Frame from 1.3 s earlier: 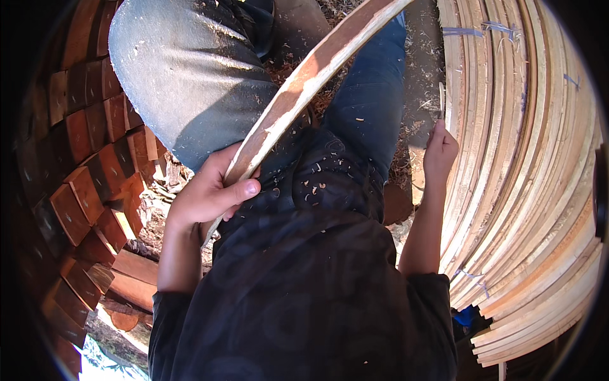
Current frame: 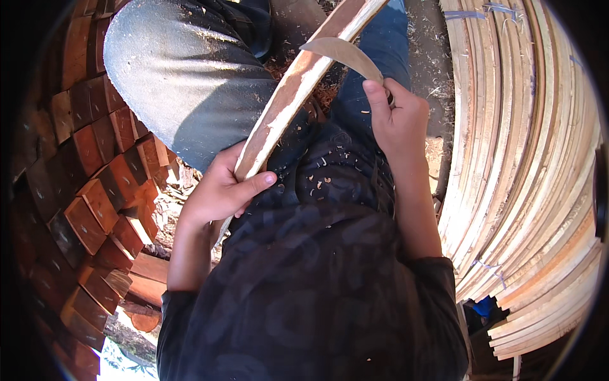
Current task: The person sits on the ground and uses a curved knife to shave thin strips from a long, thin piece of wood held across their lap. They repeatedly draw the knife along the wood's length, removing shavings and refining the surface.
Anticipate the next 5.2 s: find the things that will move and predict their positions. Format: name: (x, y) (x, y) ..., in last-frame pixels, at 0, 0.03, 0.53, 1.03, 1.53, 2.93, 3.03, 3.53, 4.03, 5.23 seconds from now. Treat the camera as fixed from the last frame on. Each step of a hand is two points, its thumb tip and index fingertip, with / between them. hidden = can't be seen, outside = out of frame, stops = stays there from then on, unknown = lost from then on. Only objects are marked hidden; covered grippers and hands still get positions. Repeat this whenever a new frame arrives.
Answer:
long wooden strip with brown bark: (303, 74) (301, 72) (313, 77) (317, 81) (332, 84) (334, 81) (335, 77) (341, 77) (335, 79) (341, 66)
curved knife: (359, 61) (357, 58) (423, 22) (440, 79) (374, 76) (404, 59) (387, 51) (519, 57) (388, 55) (419, 18)
left hand: (276, 176)/(274, 141) (277, 176)/(275, 141) (285, 171)/(280, 137) (285, 168)/(279, 148) (288, 171)/(280, 167) (288, 166)/(279, 151) (289, 165)/(277, 150) (288, 165)/(276, 150) stops
right hand: (358, 82)/(381, 100) (358, 81)/(381, 100) (439, 46)/(440, 76) (434, 90)/(428, 116) (374, 94)/(402, 113) (411, 76)/(426, 98) (389, 70)/(414, 89) (509, 62)/(500, 91) (389, 71)/(424, 89) (418, 36)/(447, 51)

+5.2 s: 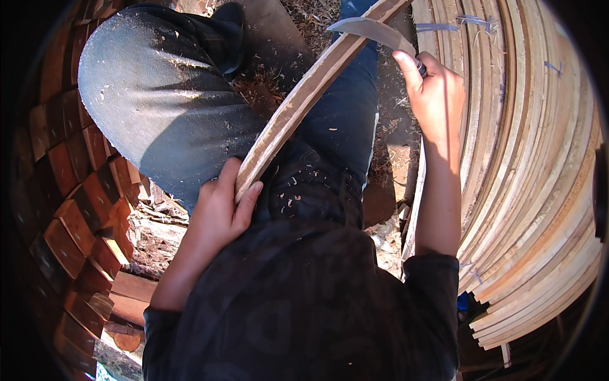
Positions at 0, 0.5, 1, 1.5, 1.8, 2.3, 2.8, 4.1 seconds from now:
long wooden strip with brown bark: (309, 88) (316, 83) (321, 75) (325, 67) (318, 65) (305, 68) (311, 69) (304, 71)
curved knife: (390, 37) (430, 22) (443, 6) (439, 2) (396, 24) (363, 31) (428, 21) (376, 21)
right hand: (388, 57)/(416, 69) (426, 39)/(440, 57) (441, 19)/(452, 40) (434, 14)/(443, 39) (401, 42)/(405, 67) (367, 47)/(391, 64) (421, 35)/(422, 58) (379, 39)/(393, 63)

